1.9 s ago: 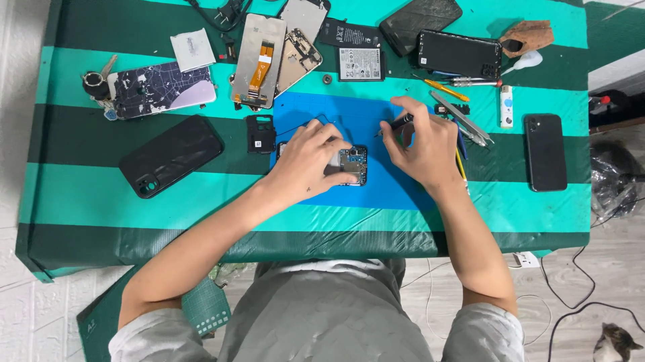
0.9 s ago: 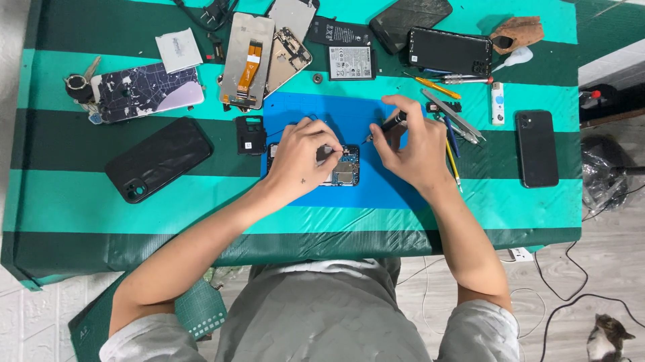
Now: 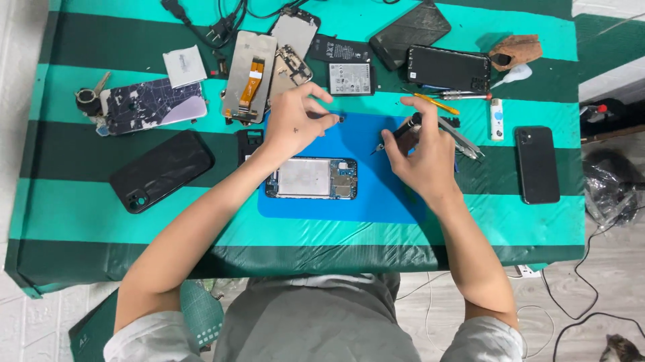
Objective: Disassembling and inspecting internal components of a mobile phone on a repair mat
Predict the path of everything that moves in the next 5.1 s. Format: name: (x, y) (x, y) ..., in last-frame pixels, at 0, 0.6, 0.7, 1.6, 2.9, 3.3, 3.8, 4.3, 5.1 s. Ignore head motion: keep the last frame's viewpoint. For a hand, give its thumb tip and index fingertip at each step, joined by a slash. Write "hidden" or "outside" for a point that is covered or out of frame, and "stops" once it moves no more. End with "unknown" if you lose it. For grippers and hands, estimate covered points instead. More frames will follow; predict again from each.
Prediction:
black precision screwdriver: (400, 132) (398, 134) (397, 135) (373, 149) (371, 151) (369, 151) (368, 150) (367, 151) (362, 150)
left hand: (332, 119)/(331, 105) (327, 114)/(326, 100) (326, 120)/(330, 111) (339, 198)/(336, 162) (344, 199)/(343, 178) stops
right hand: (388, 131)/(401, 100) (384, 132)/(396, 102) (384, 133)/(393, 104) (361, 148)/(363, 129) (358, 146)/(360, 134) (355, 148)/(358, 134) (355, 148)/(356, 134) (359, 154)/(361, 141) (359, 153)/(356, 150)

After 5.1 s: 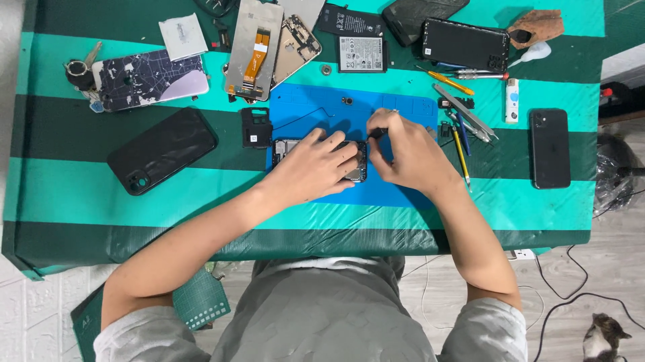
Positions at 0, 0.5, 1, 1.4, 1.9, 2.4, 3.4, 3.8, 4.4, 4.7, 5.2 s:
black precision screwdriver: (377, 133) (383, 131) (377, 136) (375, 135) (385, 137) (382, 138) (397, 128) (414, 125) (390, 150) stops
left hand: (353, 182)/(352, 160) (353, 183)/(351, 162) (354, 183)/(352, 160) (353, 185)/(350, 161) (354, 183)/(349, 162) (353, 184)/(350, 162) (353, 185)/(352, 161) (354, 183)/(342, 151) (351, 180)/(345, 155) (353, 175)/(349, 155) (353, 175)/(350, 151)
right hand: (373, 136)/(371, 132) (375, 130)/(379, 127) (371, 134)/(355, 111) (362, 138)/(354, 98) (371, 128)/(361, 109) (372, 144)/(359, 105) (393, 122)/(382, 93) (397, 121)/(404, 120) (383, 153)/(386, 147) (386, 152)/(387, 145) (407, 153)/(410, 141)

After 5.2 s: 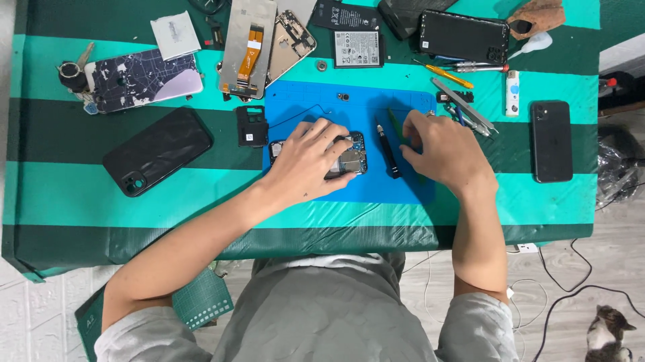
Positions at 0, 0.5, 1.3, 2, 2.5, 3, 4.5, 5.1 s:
opened phone chassis: (317, 156) (318, 157) (319, 155) (315, 154) (328, 160) (334, 157) (329, 153) (327, 152)
blue phone motherboard: (352, 155) (352, 155) (358, 150) (349, 148) (343, 133) (334, 128) (317, 118) (318, 123)
long metal tweezers: (465, 106) (465, 106) (465, 102) (470, 71) (452, 87) (433, 114) (408, 146) (400, 152)
left hand: (351, 171)/(348, 147) (357, 169)/(347, 145) (357, 171)/(352, 142) (349, 169)/(347, 121) (349, 155)/(341, 130) (345, 148)/(342, 127) (338, 138)/(318, 87) (338, 134)/(326, 92)
right hand: (406, 147)/(409, 135) (413, 148)/(410, 136) (460, 107)/(467, 98) (474, 88)/(470, 70) (436, 97)/(450, 79) (389, 124)/(423, 102) (373, 141)/(396, 143) (372, 141)/(387, 145)

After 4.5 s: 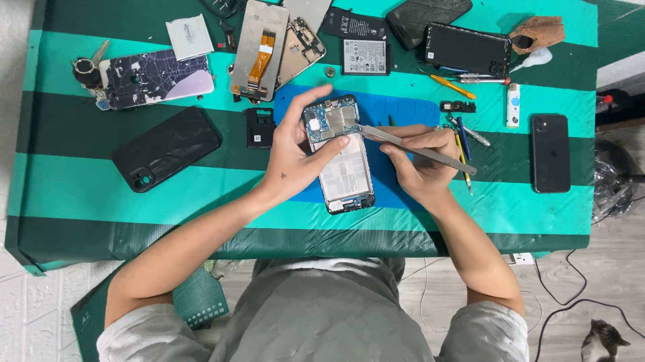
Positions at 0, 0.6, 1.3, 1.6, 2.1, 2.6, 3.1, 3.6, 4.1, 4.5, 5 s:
blue phone motherboard: (331, 120) (331, 124) (330, 124) (328, 124) (329, 126) (331, 128) (330, 129) (332, 130) (334, 133) stops
long metal tweezers: (418, 149) (412, 153) (417, 150) (414, 155) (408, 149) (414, 127) (413, 137) (413, 130) (446, 109) (430, 116) (417, 115)
left hand: (348, 141)/(331, 90) (348, 136)/(339, 95) (344, 142)/(331, 99) (347, 135)/(333, 95) (341, 141)/(330, 100) (346, 146)/(334, 102) (345, 143)/(332, 102) (348, 144)/(340, 104) (350, 150)/(344, 111) stops
right hand: (381, 144)/(404, 147) (380, 144)/(396, 148) (383, 138)/(401, 143) (378, 144)/(396, 145) (373, 139)/(392, 140) (386, 123)/(402, 130) (386, 125)/(402, 133) (387, 120)/(404, 124) (420, 114)/(433, 97) (403, 115)/(406, 112) (395, 116)/(405, 113)

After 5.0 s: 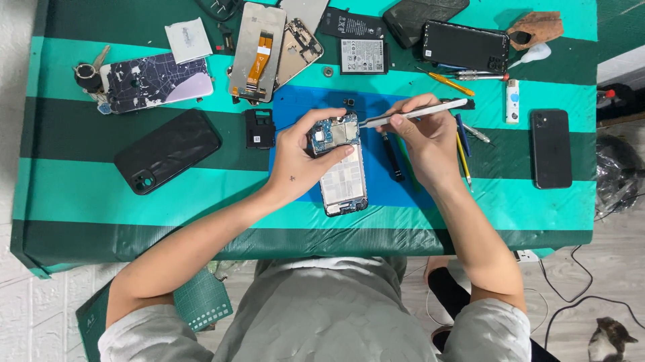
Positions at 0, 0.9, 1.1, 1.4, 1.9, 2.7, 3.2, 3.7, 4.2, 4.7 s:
opened phone chassis: (339, 165) (341, 166) (340, 166) (337, 165) (319, 175) stops
blue phone motherboard: (335, 134) (338, 135) (340, 135) (350, 129) (367, 139) (366, 142) (364, 140) (361, 141) (356, 138) (384, 118)
long metal tweezers: (414, 113) (391, 124) (391, 123) (406, 117) (416, 115) (412, 115) (411, 116) (409, 116) (404, 116) (431, 100)
left hand: (351, 148)/(345, 112) (355, 154)/(348, 108) (353, 156)/(332, 96) (349, 150)/(321, 100) (340, 160)/(342, 136) (339, 137)/(346, 127) (340, 141)/(340, 125) (338, 136)/(343, 129) (333, 131)/(338, 122) (329, 121)/(328, 110)
right hand: (392, 114)/(402, 111) (373, 126)/(384, 121) (375, 124)/(386, 119) (388, 120)/(400, 114) (398, 122)/(409, 114) (395, 125)/(406, 116) (393, 123)/(405, 114) (390, 122)/(402, 114) (387, 121)/(400, 114) (414, 104)/(429, 98)

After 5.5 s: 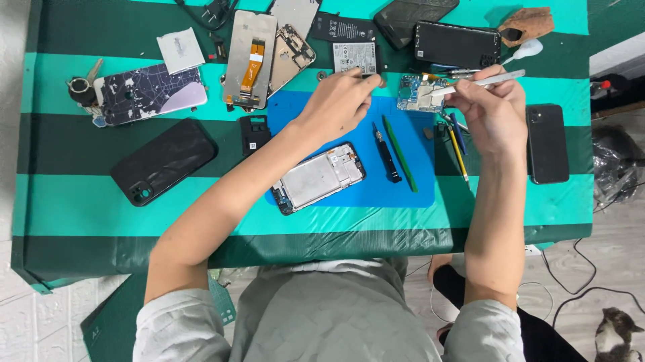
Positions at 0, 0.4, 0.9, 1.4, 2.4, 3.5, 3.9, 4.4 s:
blue phone motherboard: (421, 94) (413, 100) (363, 145) (340, 126) (357, 138) (363, 132) (354, 122) (361, 126)
long metal tweezers: (477, 83) (466, 87) (404, 116) (464, 87) (435, 126) stops
left hand: (365, 98)/(379, 86) (353, 102)/(381, 78) (358, 166)/(358, 125) (330, 134)/(331, 110) (344, 147)/(343, 128) (343, 145)/(350, 138) (338, 140)/(345, 131) (344, 142)/(350, 136)
right hand: (460, 83)/(474, 81) (450, 87)/(466, 84) (387, 123)/(400, 115) (460, 112)/(446, 87) (362, 140)/(358, 110) (363, 153)/(366, 156) (348, 141)/(353, 136) (353, 136)/(355, 141)

